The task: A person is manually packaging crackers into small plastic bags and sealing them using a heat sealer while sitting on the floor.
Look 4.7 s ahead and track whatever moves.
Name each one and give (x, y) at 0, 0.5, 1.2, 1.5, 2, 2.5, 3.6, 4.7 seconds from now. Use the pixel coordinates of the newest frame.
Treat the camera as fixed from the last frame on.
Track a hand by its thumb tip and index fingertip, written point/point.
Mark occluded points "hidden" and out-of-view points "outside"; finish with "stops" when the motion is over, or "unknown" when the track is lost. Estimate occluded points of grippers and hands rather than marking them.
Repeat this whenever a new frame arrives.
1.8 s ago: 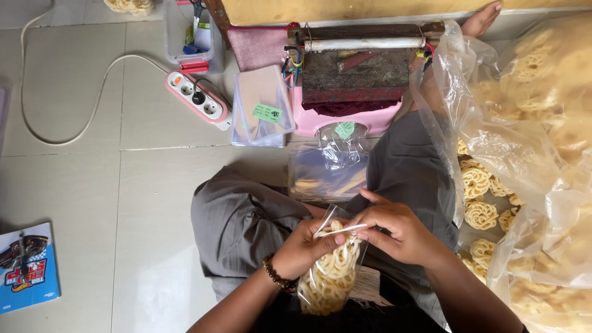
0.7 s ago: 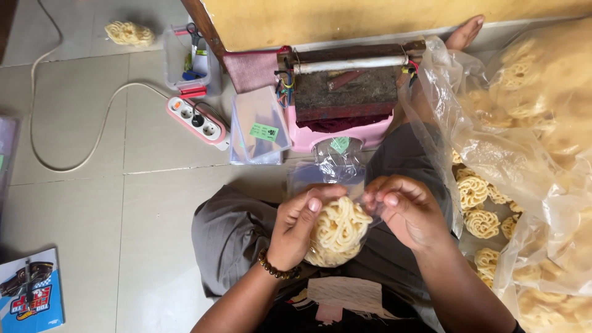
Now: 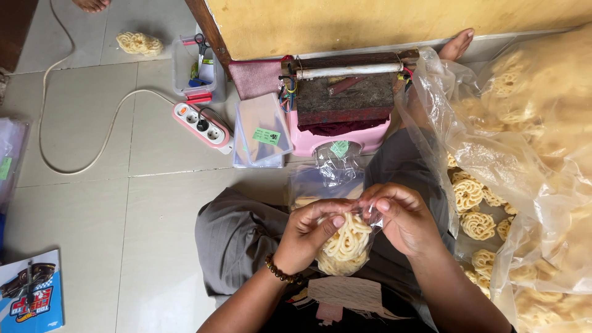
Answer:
small clear plastic cracker bag: (345, 241) (344, 262) (349, 272) (350, 275) (352, 280) (346, 256) (351, 188) (345, 122)
left hand: (346, 219)/(352, 206) (344, 231)/(355, 223) (335, 245)/(356, 240) (331, 246)/(350, 227) (343, 264)/(360, 255) (343, 252)/(350, 228) (322, 178)/(323, 181) (321, 83)/(321, 85)
right hand: (380, 202)/(374, 205) (468, 184)/(466, 178) (499, 220)/(519, 214) (490, 222)/(528, 222) (506, 232)/(543, 232) (475, 202)/(488, 192) (388, 176)/(390, 179) (370, 79)/(373, 82)

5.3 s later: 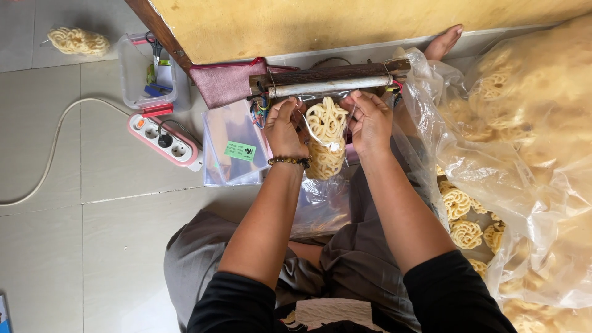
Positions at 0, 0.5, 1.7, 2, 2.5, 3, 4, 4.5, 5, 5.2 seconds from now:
small clear plastic cracker bag: (326, 136) (321, 165) (241, 323) (236, 322) outside (77, 79) stops
bunch of round lattice crackers: hidden hidden hidden hidden hidden hidden hidden hidden (452, 204) (466, 215)
left hand: (293, 101)/(293, 100) (296, 143)/(298, 145) outside/(217, 279) outside/(186, 275) (211, 326)/(166, 311) (253, 265)/(235, 240) (335, 188)/(332, 162) (317, 163)/(304, 162) (309, 221)/(297, 196) (302, 218)/(291, 197)
right hand: (354, 92)/(356, 95) (359, 127)/(361, 118) outside/(263, 308) (251, 321)/(237, 304) (163, 222)/(159, 162) (390, 263)/(398, 227) (462, 234)/(465, 222) (471, 232)/(474, 223) (447, 211)/(472, 206) (472, 216)/(483, 217)

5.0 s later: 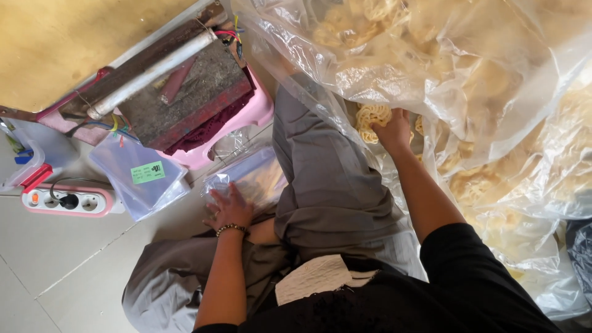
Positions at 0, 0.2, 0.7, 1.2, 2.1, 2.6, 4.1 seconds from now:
small clear plastic cracker bag: hidden hidden (236, 204) (234, 231) (293, 228) (281, 236) (238, 255)
bunch of round lattice crackers: (375, 117) (390, 121) (385, 133) (392, 140) (383, 154) (423, 137) (257, 238)
left hand: (253, 201)/(231, 183) (247, 201)/(229, 187) (226, 227)/(201, 206) (223, 240)/(198, 208) (304, 243)/(269, 213) (250, 251)/(239, 221) (220, 247)/(218, 223)
right hand: (372, 126)/(392, 109) (394, 120)/(405, 114) (390, 137)/(401, 134) (401, 151)/(413, 139) (395, 161)/(397, 153) (445, 153)/(434, 109) (270, 250)/(267, 241)

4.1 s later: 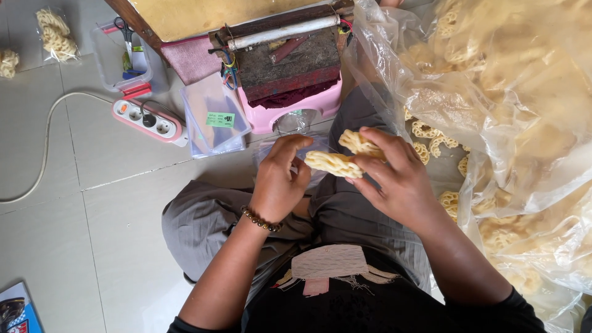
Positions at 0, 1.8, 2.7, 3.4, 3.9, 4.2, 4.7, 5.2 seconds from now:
small clear plastic cracker bag: (313, 174) (367, 181) (360, 213) (338, 194) (334, 163) (327, 172) (340, 217) (341, 232)
bunch of round lattice crackers: (344, 155) (367, 181) (359, 216) (336, 206) (323, 169) (323, 179) (336, 227) (337, 246)
round lattice crackers: hidden hidden hidden hidden (432, 151) (396, 153) (360, 187) (348, 208)
right hand: (348, 170)/(353, 158) (404, 180)/(398, 179) (377, 198)/(370, 197) (420, 150)/(429, 144) (439, 155)/(446, 149) (411, 163)/(419, 140) (372, 190)/(368, 182) (363, 204)/(349, 192)

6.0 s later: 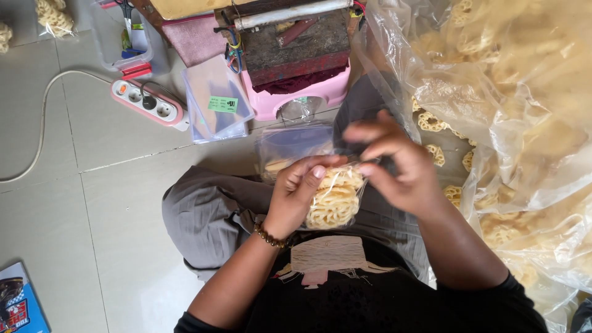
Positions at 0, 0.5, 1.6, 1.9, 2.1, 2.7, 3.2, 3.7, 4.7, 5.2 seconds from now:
small clear plastic cracker bag: (334, 194) (329, 170) (315, 70) (301, 66) (300, 66) (299, 67) (299, 120) (290, 166) (146, 148) hidden
left hand: (325, 165)/(339, 159) (301, 156)/(302, 147) (280, 63)/(283, 64) (268, 31)/(268, 35) (264, 32)/(266, 34) (263, 32)/(264, 32) (282, 104)/(286, 103) (233, 165)/(240, 138) (155, 233)/(139, 223) (260, 181)/(249, 165)
right hand: (358, 167)/(360, 158) (376, 153)/(371, 147) (338, 47)/(337, 51) (324, 18)/(325, 24) (323, 17)/(323, 22) (327, 21)/(327, 26) (311, 103)/(305, 103) (308, 207)/(301, 147) (188, 156)/(175, 133) (361, 128)/(356, 133)

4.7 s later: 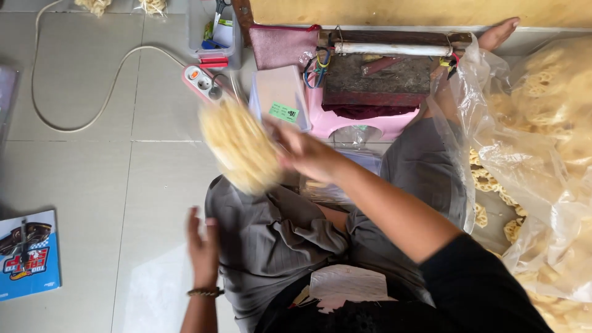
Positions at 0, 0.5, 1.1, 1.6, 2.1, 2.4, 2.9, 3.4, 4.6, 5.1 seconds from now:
small clear plastic cracker bag: hidden hidden (336, 166) (326, 167) (344, 170) (422, 253) (404, 268) (388, 226) (386, 212) (385, 205)
bunch of round lattice crackers: hidden hidden hidden hidden (481, 205) (480, 194) (554, 218) (485, 197) (434, 196) (426, 216)
left hand: (207, 222)/(192, 208) (310, 195)/(302, 177) (313, 168)/(316, 155) (300, 161)/(299, 157) (325, 167)/(323, 157) (434, 263)/(444, 255) (374, 225)/(378, 214) (392, 188)/(399, 177) (382, 209)/(395, 194) (396, 207)/(408, 180)
right hand: (284, 163)/(261, 134) (430, 172)/(422, 175) (546, 204)/(560, 216) (518, 209)/(527, 219) (475, 219)/(496, 200) (469, 203)/(488, 191) (564, 222)/(560, 210) (491, 215)/(500, 179) (409, 212)/(411, 194) (438, 229)/(438, 216)

